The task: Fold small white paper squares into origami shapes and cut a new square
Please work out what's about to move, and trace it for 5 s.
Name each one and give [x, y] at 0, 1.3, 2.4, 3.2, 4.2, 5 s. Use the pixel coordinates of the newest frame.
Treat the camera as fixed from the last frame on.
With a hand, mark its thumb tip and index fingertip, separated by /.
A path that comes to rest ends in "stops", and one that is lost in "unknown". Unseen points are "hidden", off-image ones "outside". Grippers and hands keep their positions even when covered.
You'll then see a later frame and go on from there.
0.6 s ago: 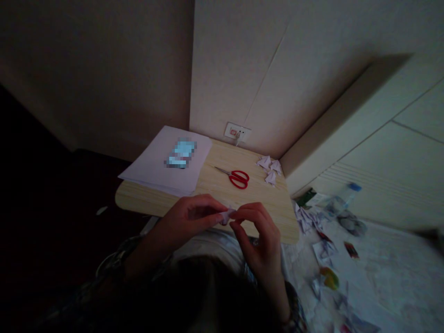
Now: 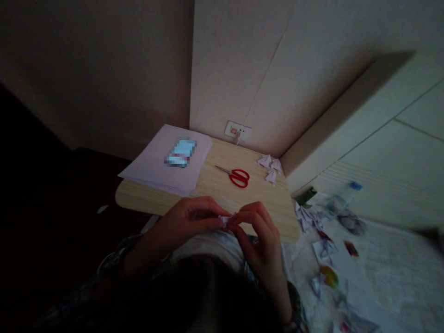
tiny white origami piece: [225, 221] [224, 220] [223, 216] [216, 208] [215, 204] [214, 203]
left hand: [226, 225]/[232, 220] [227, 225]/[229, 216] [228, 221]/[227, 217] [213, 211]/[212, 212] [210, 205]/[211, 205] [209, 205]/[211, 206]
right hand: [231, 223]/[229, 227] [228, 222]/[227, 224] [229, 217]/[228, 217] [218, 208]/[218, 212] [217, 207]/[218, 209] [217, 207]/[213, 208]

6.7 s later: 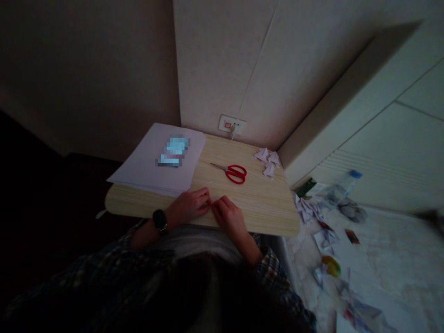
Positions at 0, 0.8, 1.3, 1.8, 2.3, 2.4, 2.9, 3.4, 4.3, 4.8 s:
left hand: [208, 204]/[209, 206] [209, 204]/[208, 206] [208, 204]/[208, 205] [207, 205]/[208, 206] [211, 201]/[206, 203] [211, 201]/[207, 202] [212, 201]/[210, 197] stops
right hand: [213, 206]/[212, 210] [214, 205]/[213, 208] [213, 205]/[213, 208] [214, 206]/[213, 206] [212, 203]/[214, 205] [211, 203]/[215, 204] [212, 201]/[215, 201] [214, 203]/[214, 206] [213, 201]/[218, 201] [213, 199]/[217, 198]

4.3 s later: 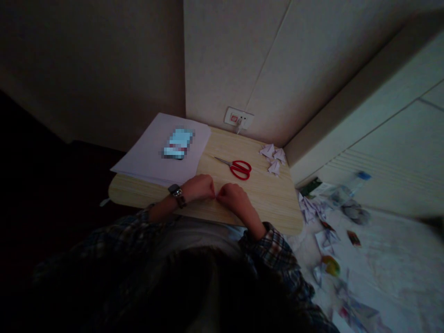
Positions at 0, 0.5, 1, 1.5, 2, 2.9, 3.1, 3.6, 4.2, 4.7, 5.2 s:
tiny white origami piece: [215, 195] [215, 194] [216, 196] [221, 194] [225, 199] [225, 202] [225, 198] [220, 200] [221, 199] stops
left hand: [217, 197]/[214, 193] [216, 195]/[214, 190] [213, 196]/[212, 199] [220, 197]/[216, 200] [221, 205]/[214, 210] [225, 203]/[215, 212] [224, 200]/[220, 208] [215, 203]/[218, 209] [217, 200]/[217, 204] stops
right hand: [216, 196]/[221, 196] [216, 193]/[220, 193] [217, 200]/[218, 200] [221, 197]/[225, 206] [231, 200]/[230, 212] [230, 203]/[231, 208] [226, 202]/[226, 205] [224, 203]/[221, 205] [227, 196]/[223, 203] [226, 194]/[224, 204] [222, 197]/[223, 202]

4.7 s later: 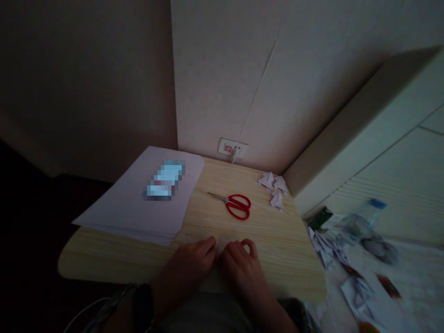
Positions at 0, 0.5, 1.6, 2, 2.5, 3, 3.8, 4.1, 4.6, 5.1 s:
tiny white origami piece: [218, 253] [219, 248] [218, 250] [218, 253] [218, 251] [220, 234] [220, 232] [223, 231] [219, 232] [264, 209]
left hand: [206, 257]/[209, 261] [210, 256]/[212, 260] [209, 251]/[211, 255] [210, 251]/[212, 255] [199, 248]/[198, 251] [199, 247]/[199, 250] stops

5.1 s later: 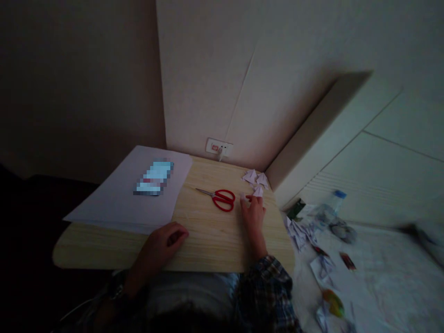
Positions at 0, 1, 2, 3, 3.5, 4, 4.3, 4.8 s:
smartphone with lit screen: [154, 179] [156, 174] [151, 175] [147, 175] stops
left hand: [187, 231]/[187, 237] [157, 189]/[141, 169] [152, 190]/[123, 162] [148, 191]/[126, 166] stops
right hand: [243, 195]/[245, 196] [233, 208]/[226, 203] [153, 230]/[153, 211] [169, 216]/[174, 208] [180, 208]/[178, 202] [166, 217]/[165, 204] [152, 224]/[149, 215] [150, 223]/[149, 222]

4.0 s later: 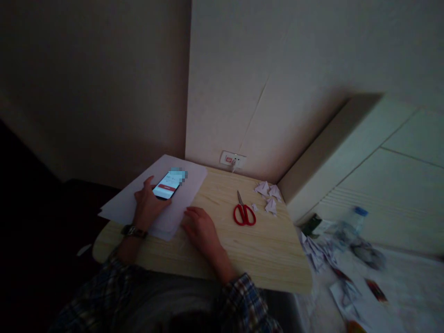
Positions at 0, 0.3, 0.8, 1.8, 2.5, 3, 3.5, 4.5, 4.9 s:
white sheet of paper: [159, 196] [159, 196] [159, 196] [159, 196] [159, 196] [159, 196] [159, 196] [162, 196] [187, 211]
right hand: [185, 224]/[184, 212] [172, 230]/[170, 222] [171, 229]/[170, 228] [171, 234]/[172, 226] [170, 231]/[170, 224] [169, 232]/[171, 225] [175, 225]/[172, 228] [198, 214]/[192, 207] [231, 227]/[227, 227]

